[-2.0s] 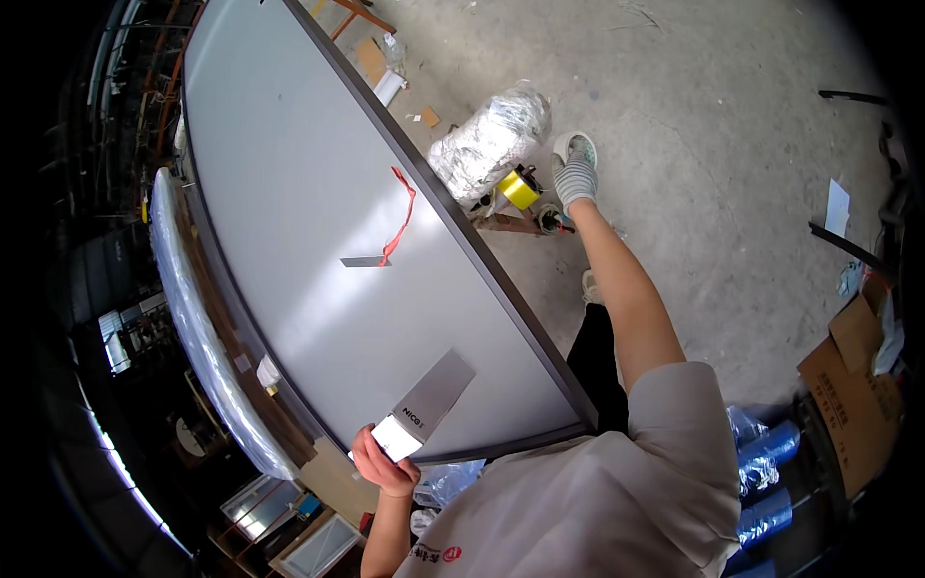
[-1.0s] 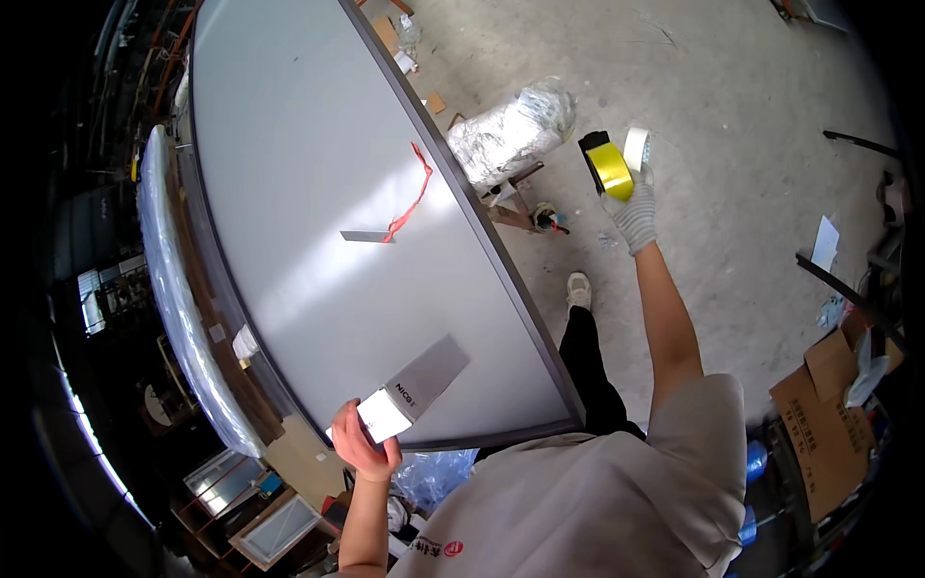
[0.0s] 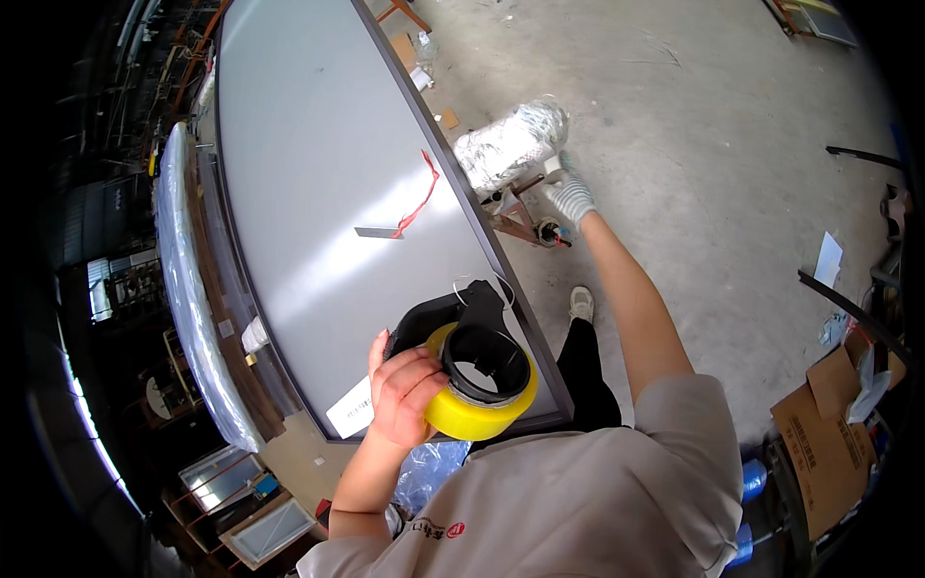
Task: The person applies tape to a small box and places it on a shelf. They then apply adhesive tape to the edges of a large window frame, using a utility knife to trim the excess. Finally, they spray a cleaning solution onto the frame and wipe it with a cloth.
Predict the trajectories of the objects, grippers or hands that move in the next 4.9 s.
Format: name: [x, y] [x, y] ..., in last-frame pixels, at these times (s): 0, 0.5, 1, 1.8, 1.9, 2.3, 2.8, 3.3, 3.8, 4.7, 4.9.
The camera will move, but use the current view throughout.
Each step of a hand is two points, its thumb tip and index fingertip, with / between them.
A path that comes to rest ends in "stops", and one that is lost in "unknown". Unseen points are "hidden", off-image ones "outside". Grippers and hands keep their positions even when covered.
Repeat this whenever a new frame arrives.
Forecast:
small white cardboard box: [354, 407] [354, 407] [354, 407] [354, 407] [354, 407] [354, 407] [354, 407] [354, 407] [393, 379] [450, 420] [435, 429]
black dispenser with yellow tape: [470, 368] [434, 392] [389, 436] [439, 476] [448, 494] [429, 494] [414, 467] [420, 441] [444, 456] [519, 487] [459, 493]
white tape roll: [554, 168] [500, 214] stops
left hand: [452, 377]/[442, 372] [419, 406]/[404, 408] [366, 421]/[345, 427] [465, 504]/[490, 526] [436, 521]/[450, 542] [376, 476]/[398, 458] [339, 369]/[350, 365] [361, 361]/[363, 317] [393, 397]/[365, 355] [441, 444]/[445, 438] [416, 445]/[441, 436]
right hand: [545, 192]/[548, 184] [513, 282]/[509, 291] [560, 421]/[561, 422] [472, 496]/[459, 451] [474, 526]/[469, 471] [445, 533]/[441, 467] [418, 493]/[429, 451] [420, 455]/[430, 436] [444, 468]/[454, 449] [527, 500]/[540, 478] [467, 514]/[484, 481]

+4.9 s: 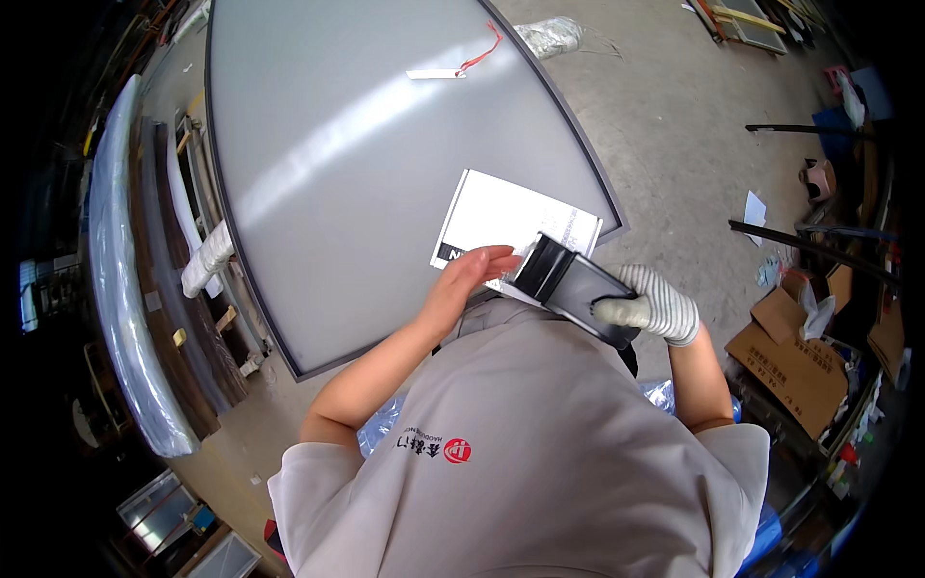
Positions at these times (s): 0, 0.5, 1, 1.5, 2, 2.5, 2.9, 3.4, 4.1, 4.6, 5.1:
small white cardboard box: [517, 231] [515, 224] [499, 247] [517, 209] [548, 201] [553, 195] [564, 198] [546, 178] [541, 191] [551, 199] [539, 236]
black dispenser with yellow tape: [574, 289] [549, 276] [552, 247] [567, 218] [635, 305] [641, 294] [651, 288] [633, 179] [524, 120] hidden hidden
left hand: [492, 264]/[512, 258] [484, 238]/[497, 239] [454, 198]/[442, 192] [562, 285]/[512, 227] [560, 279]/[516, 217] [560, 286]/[588, 267] [541, 215]/[530, 163] [576, 278]/[572, 209] [593, 275]/[579, 211] [527, 219]/[476, 206] [543, 252]/[507, 231]
right hand: [596, 307]/[585, 284] [571, 301]/[559, 273] [566, 263]/[551, 246] [585, 226]/[565, 219] [646, 311]/[650, 327] [633, 313]/[657, 313] [649, 290]/[665, 299] [623, 173]/[625, 186] [521, 116]/[531, 108] [600, 168]/[596, 155] [569, 223]/[571, 198]

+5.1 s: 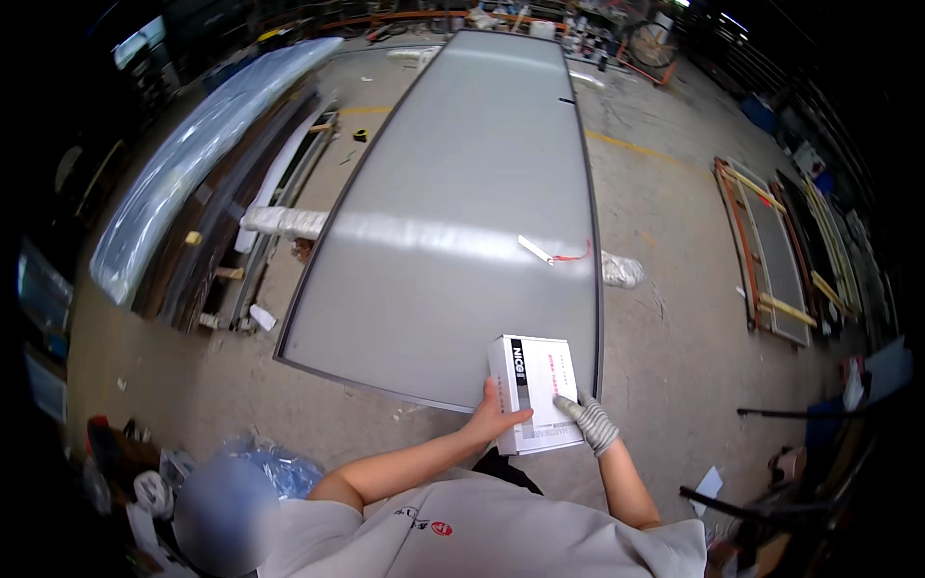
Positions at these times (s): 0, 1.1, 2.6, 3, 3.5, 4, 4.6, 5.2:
small white cardboard box: [535, 393] outside hidden hidden hidden hidden hidden hidden
left hand: [527, 409]/[510, 383] outside/[638, 574] [779, 542]/[772, 545] [784, 547]/[777, 550] [781, 552]/[775, 553] [778, 557]/[772, 557] [775, 572]/[769, 573] [775, 564]/[769, 565]
right hand: [558, 401]/[566, 389] outside unknown

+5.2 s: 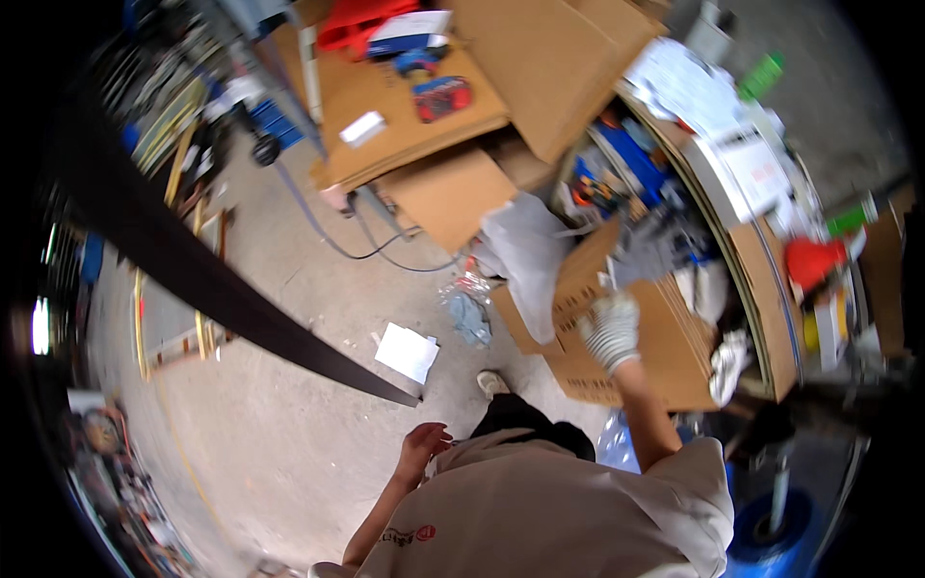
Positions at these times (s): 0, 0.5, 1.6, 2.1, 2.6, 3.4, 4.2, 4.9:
left hand: [439, 430]/[444, 426] [482, 498]/[486, 489] outside outside outside outside [393, 511]/[398, 511] [409, 431]/[413, 430]
right hand: [586, 331]/[598, 311] [467, 416]/[457, 399] outside outside outside outside [532, 496]/[545, 478] [733, 192]/[708, 191]

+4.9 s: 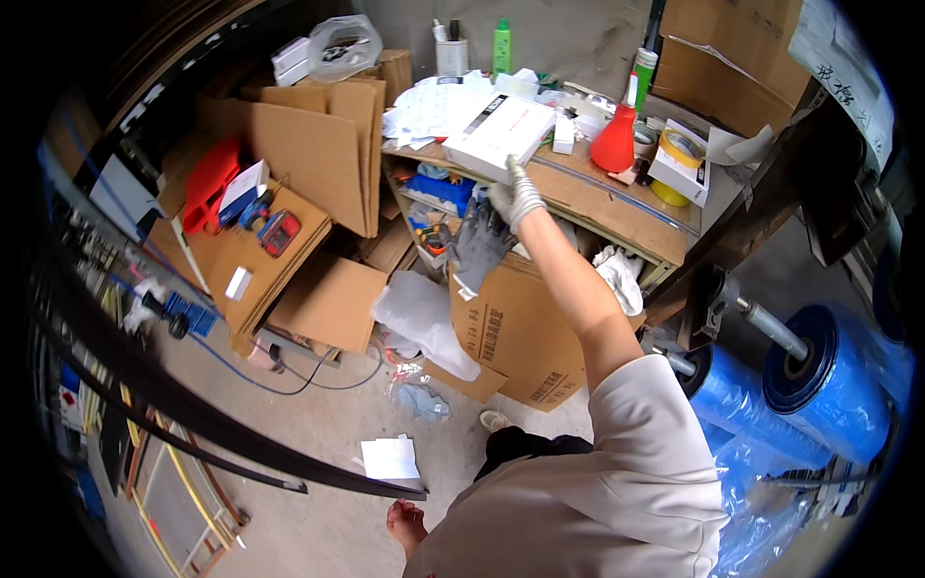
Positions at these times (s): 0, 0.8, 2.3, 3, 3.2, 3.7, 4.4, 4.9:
small white cardboard box: [500, 134] [530, 95] [546, 119] [546, 119] [546, 119] [546, 119] hidden hidden
grey work gloves: [481, 243] [481, 243] [469, 293] [667, 132] [666, 132] [651, 136] hidden hidden
left hand: [394, 502]/[399, 501] [401, 463]/[408, 463] [415, 481]/[421, 479] [412, 452]/[417, 453] [414, 457]/[420, 457] [424, 458]/[430, 457] [511, 510]/[512, 509] outside/[552, 577]
right hand: [507, 154]/[499, 170] [571, 89]/[562, 110] [485, 305]/[483, 291] [690, 131]/[686, 116] [682, 132]/[675, 120] [661, 114]/[655, 90] [455, 450]/[445, 449] [474, 573]/[465, 570]

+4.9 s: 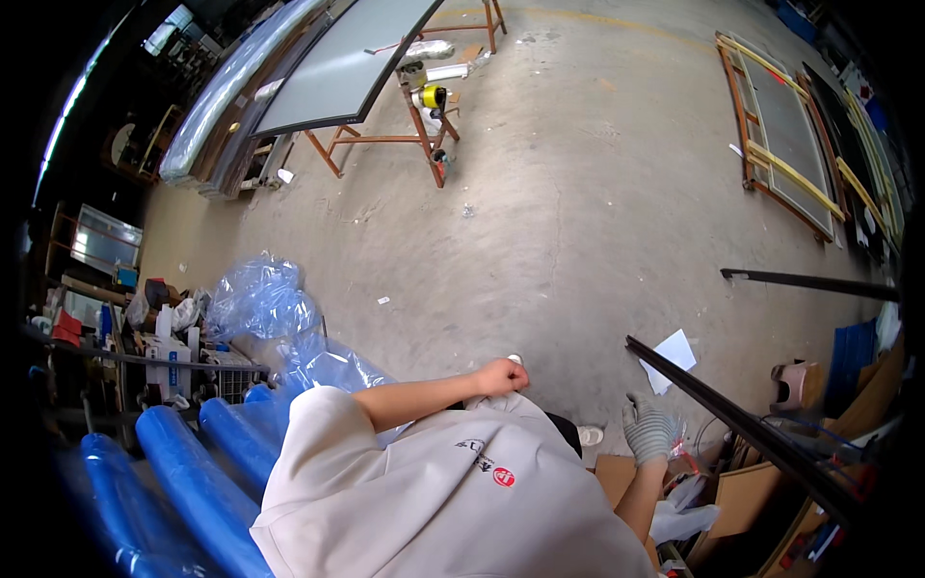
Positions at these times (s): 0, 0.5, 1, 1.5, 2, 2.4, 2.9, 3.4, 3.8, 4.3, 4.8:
black dispenser with yellow tape: [434, 98] [434, 98] [434, 98] [434, 98] [465, 99] [489, 101] [470, 92] [440, 109] [453, 104] [471, 113] [477, 114]
left hand: [523, 385]/[522, 388] [452, 262]/[455, 268] [421, 175]/[426, 187] [422, 124]/[419, 127] [432, 121]/[424, 124] [444, 132]/[438, 133] [444, 137]/[439, 133] [446, 120]/[437, 121] [435, 135]/[429, 137] [435, 130]/[433, 133] [441, 129]/[437, 131]
right hand: [627, 410]/[632, 401] [561, 256]/[566, 253] [455, 138]/[455, 138] [440, 108]/[451, 112] [457, 117]/[460, 125] [492, 115]/[488, 119] [472, 108]/[469, 114] [445, 104]/[447, 111] [464, 100]/[468, 106] [482, 112]/[486, 115] [487, 106]/[492, 113]

